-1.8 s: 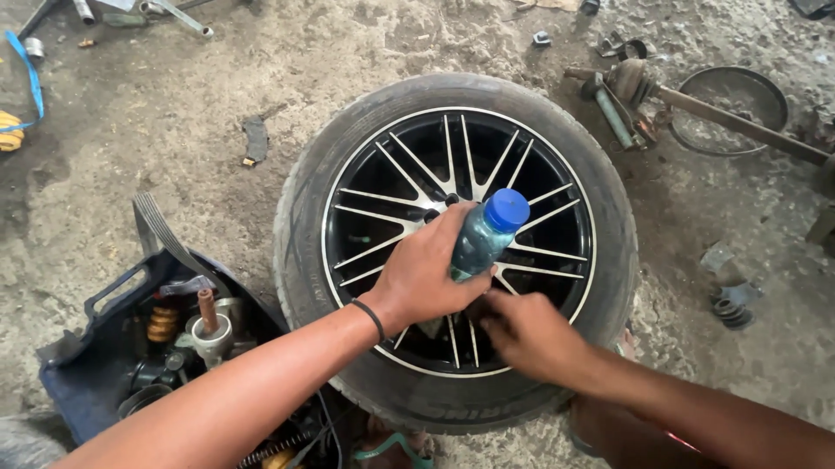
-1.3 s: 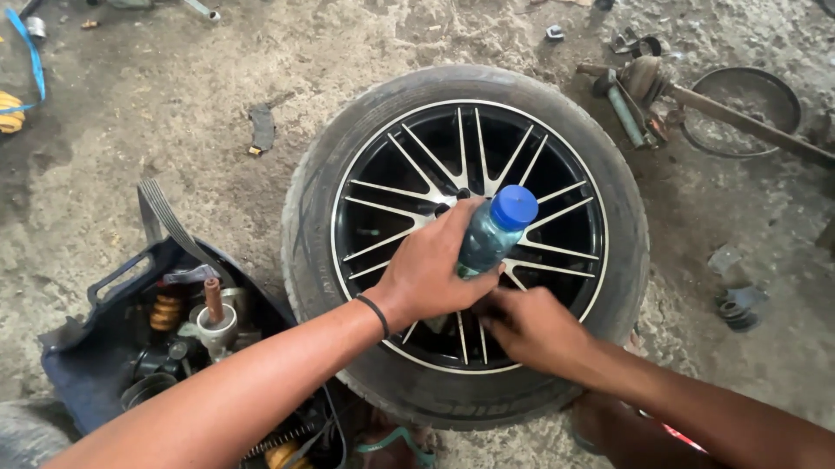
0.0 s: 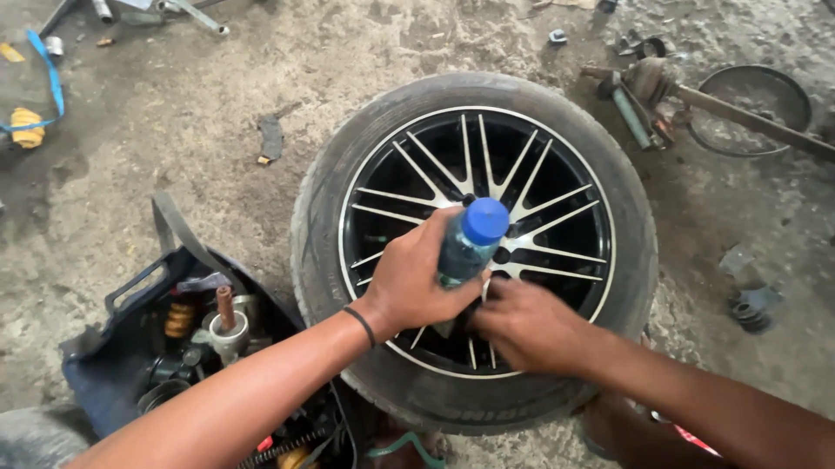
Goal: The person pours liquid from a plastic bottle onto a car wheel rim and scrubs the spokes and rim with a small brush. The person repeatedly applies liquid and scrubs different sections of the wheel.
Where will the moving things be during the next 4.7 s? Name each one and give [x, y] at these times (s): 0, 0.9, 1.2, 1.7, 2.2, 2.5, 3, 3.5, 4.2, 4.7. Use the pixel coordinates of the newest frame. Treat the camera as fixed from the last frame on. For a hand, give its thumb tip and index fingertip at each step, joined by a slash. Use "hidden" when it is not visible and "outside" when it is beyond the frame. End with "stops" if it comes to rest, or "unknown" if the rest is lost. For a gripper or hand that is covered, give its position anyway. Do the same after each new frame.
plastic bottle with blue cap: [468, 248] [511, 275] [526, 274] [546, 302] [545, 292] [545, 295] [548, 300] [544, 301] [542, 307] [541, 313]
small black scrubbing cloth: [470, 322] [500, 229] [512, 234] [502, 259] hidden hidden hidden hidden hidden hidden
left hand: [480, 277]/[469, 214] [542, 312]/[515, 248] [546, 327]/[533, 250] [514, 279]/[513, 245] [458, 304]/[460, 291] [459, 323]/[471, 313] [474, 357]/[474, 348] [460, 347]/[469, 338] [430, 365]/[432, 351] [433, 366]/[433, 356]
right hand: [484, 334]/[478, 326] [542, 320]/[497, 233] [518, 298]/[514, 239] [547, 319]/[530, 254] [546, 308]/[539, 253] [540, 316]/[534, 254] [537, 322]/[534, 263] [531, 320]/[527, 267] [531, 325]/[525, 276] [528, 333]/[519, 281]

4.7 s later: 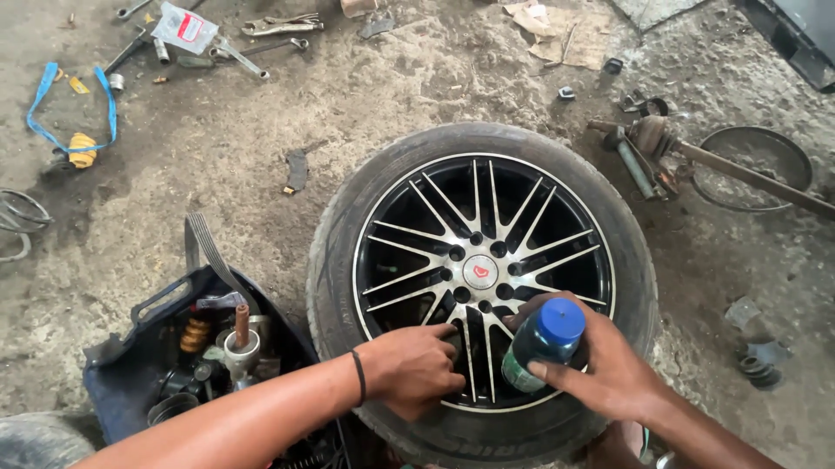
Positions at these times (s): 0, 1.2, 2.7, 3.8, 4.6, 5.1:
plastic bottle with blue cap: [541, 347] [565, 360] [565, 342] [574, 342] stops
small black scrubbing cloth: hidden [580, 296] [552, 256] [553, 256] [555, 254] [548, 252]
left hand: [435, 396]/[436, 386] [543, 326]/[566, 296] [529, 280]/[543, 249] [538, 279]/[546, 244] [540, 277]/[547, 248] [534, 271]/[544, 249]
right hand: [528, 366]/[522, 315] [535, 355]/[551, 295] [526, 313]/[537, 249] [531, 313]/[539, 257] [535, 312]/[542, 255] [531, 312]/[534, 254]

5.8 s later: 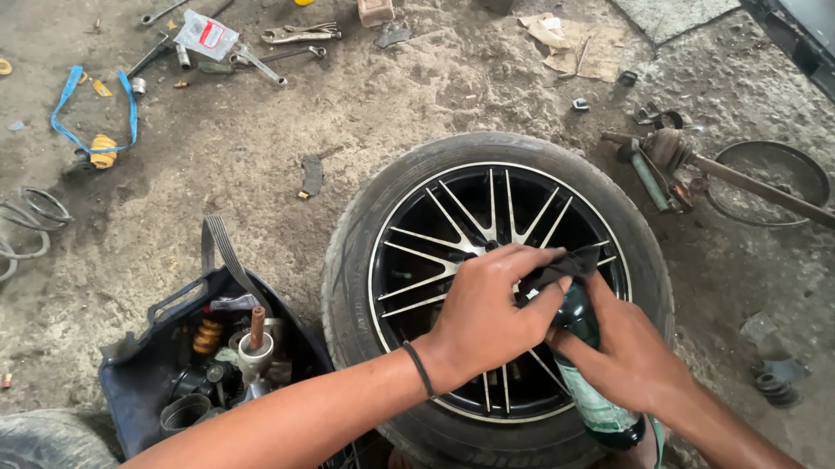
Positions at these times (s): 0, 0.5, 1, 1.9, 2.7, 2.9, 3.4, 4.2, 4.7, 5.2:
plastic bottle with blue cap: [588, 357] [597, 350] [587, 364] [584, 373] [587, 359] [591, 363] [587, 371] [586, 364] [569, 360] [574, 360]
small black scrubbing cloth: [568, 267] [578, 255] [565, 275] [549, 286] [463, 250] [481, 291] [441, 321] [426, 359] [431, 352] [437, 345]
left hand: [562, 283]/[564, 253] [570, 274]/[580, 257] [559, 301]/[558, 274] [545, 304]/[548, 276] [461, 256]/[472, 242] [468, 311]/[486, 283] [445, 348]/[456, 318] [427, 383]/[422, 384] [442, 338]/[459, 304] [436, 372]/[437, 340]
right hand: [548, 326]/[555, 265] [555, 319]/[565, 264] [545, 337]/[554, 267] [548, 350]/[553, 277] [559, 340]/[580, 253] [564, 342]/[587, 259] [560, 355]/[578, 271] [559, 349]/[580, 267] [541, 343]/[562, 260] [548, 344]/[568, 262]

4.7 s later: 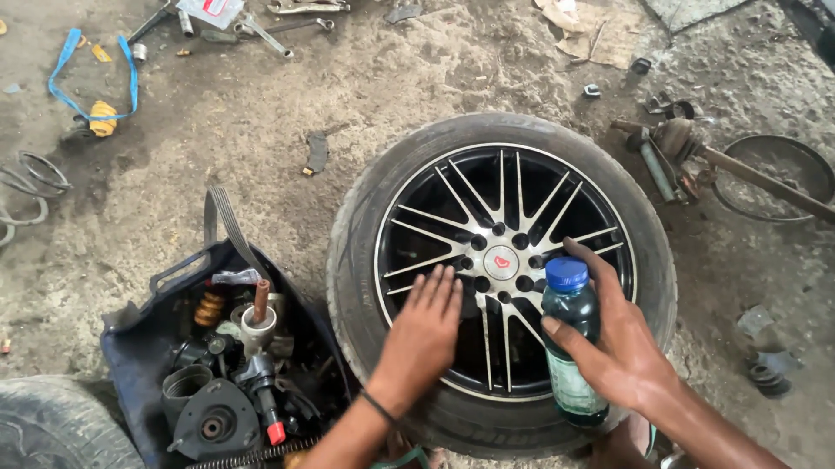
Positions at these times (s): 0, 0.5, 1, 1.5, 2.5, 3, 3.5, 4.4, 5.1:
plastic bottle with blue cap: [574, 340] [579, 341] [576, 343] [575, 346] [571, 346] [573, 351] [583, 355] stops
small black scrubbing cloth: [435, 330] [440, 323] [420, 322] [404, 311] [436, 271] [444, 265] [452, 259] hidden [391, 252]
left hand: [446, 317]/[464, 284] [438, 350]/[440, 318] [415, 346]/[419, 325] [399, 333]/[395, 324] [435, 275]/[429, 273] [452, 281]/[447, 283] [450, 265]/[453, 249] [441, 249]/[448, 260] [401, 250]/[389, 255]
right hand: [548, 322]/[571, 242] [554, 323]/[577, 245] [549, 327]/[575, 249] [550, 335]/[570, 254] [550, 341]/[566, 256] [549, 347]/[565, 259] [558, 353]/[573, 269] stops

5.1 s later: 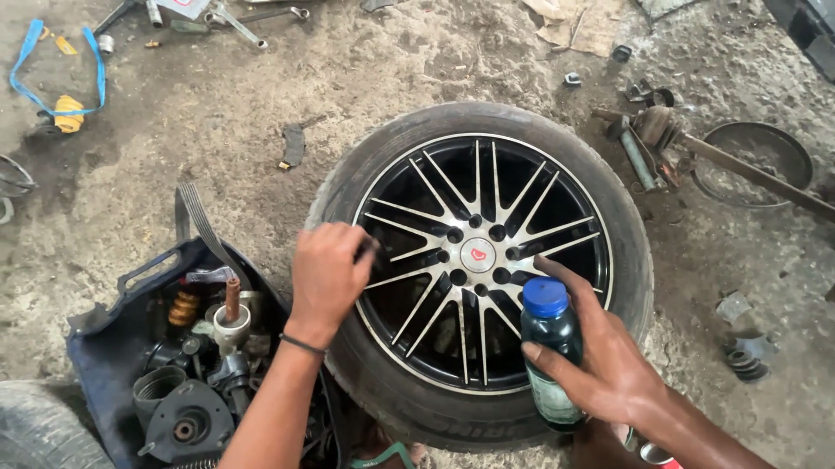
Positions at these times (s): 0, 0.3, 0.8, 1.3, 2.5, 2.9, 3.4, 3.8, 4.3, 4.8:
plastic bottle with blue cap: [553, 350] [549, 344] [539, 340] [522, 343] [520, 344] [528, 340] [541, 339] [541, 336] [527, 337] [532, 335]
small black scrubbing cloth: [368, 246] [390, 259] [385, 255] hidden [369, 229] [381, 207] hidden hidden hidden [407, 196]
left hand: [378, 244]/[365, 250] [403, 270]/[402, 262] [391, 280]/[393, 261] [380, 264]/[388, 251] [355, 220]/[361, 216] [369, 187]/[372, 185] [412, 217]/[418, 221] [414, 195]/[413, 204] [405, 195]/[411, 201] [385, 186]/[392, 194]
right hand: [527, 349]/[545, 261] [525, 343]/[544, 259] [515, 337]/[535, 254] [497, 342]/[515, 257] [497, 342]/[512, 258] [505, 342]/[521, 258] [520, 340]/[532, 250] [521, 337]/[536, 251] [507, 338]/[519, 252] [512, 336]/[524, 249]

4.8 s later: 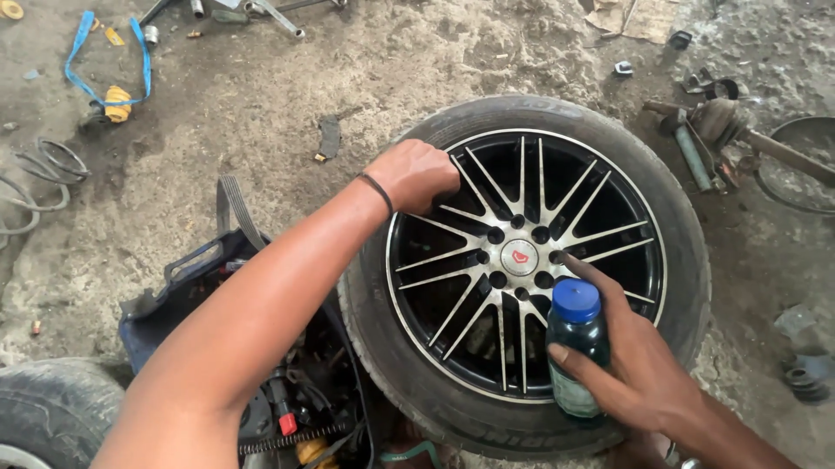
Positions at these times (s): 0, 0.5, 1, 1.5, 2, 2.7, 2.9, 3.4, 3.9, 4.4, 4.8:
plastic bottle with blue cap: [577, 348] [568, 335] [529, 297] [525, 287] [526, 290] [529, 308] [531, 313] [531, 316] [540, 317] stops
small black scrubbing cloth: [444, 195] [481, 233] [477, 233] [472, 233] [468, 234] [440, 166] [433, 163] hidden hidden hidden hidden
left hand: [422, 184]/[429, 193] [484, 234]/[470, 231] [479, 235]/[478, 240] [456, 236]/[453, 233] [449, 234]/[451, 233] [436, 186]/[447, 180] [428, 192]/[435, 193] [435, 201]/[421, 208] [431, 201]/[421, 209] [441, 207]/[438, 217] [453, 224]/[456, 228]
right hand: [556, 348]/[570, 257] [543, 329]/[562, 242] [504, 295]/[517, 208] [498, 281]/[530, 200] [502, 283]/[539, 209] [498, 304]/[529, 234] [502, 308]/[534, 237] [502, 317]/[530, 245] [510, 317]/[541, 250] stops

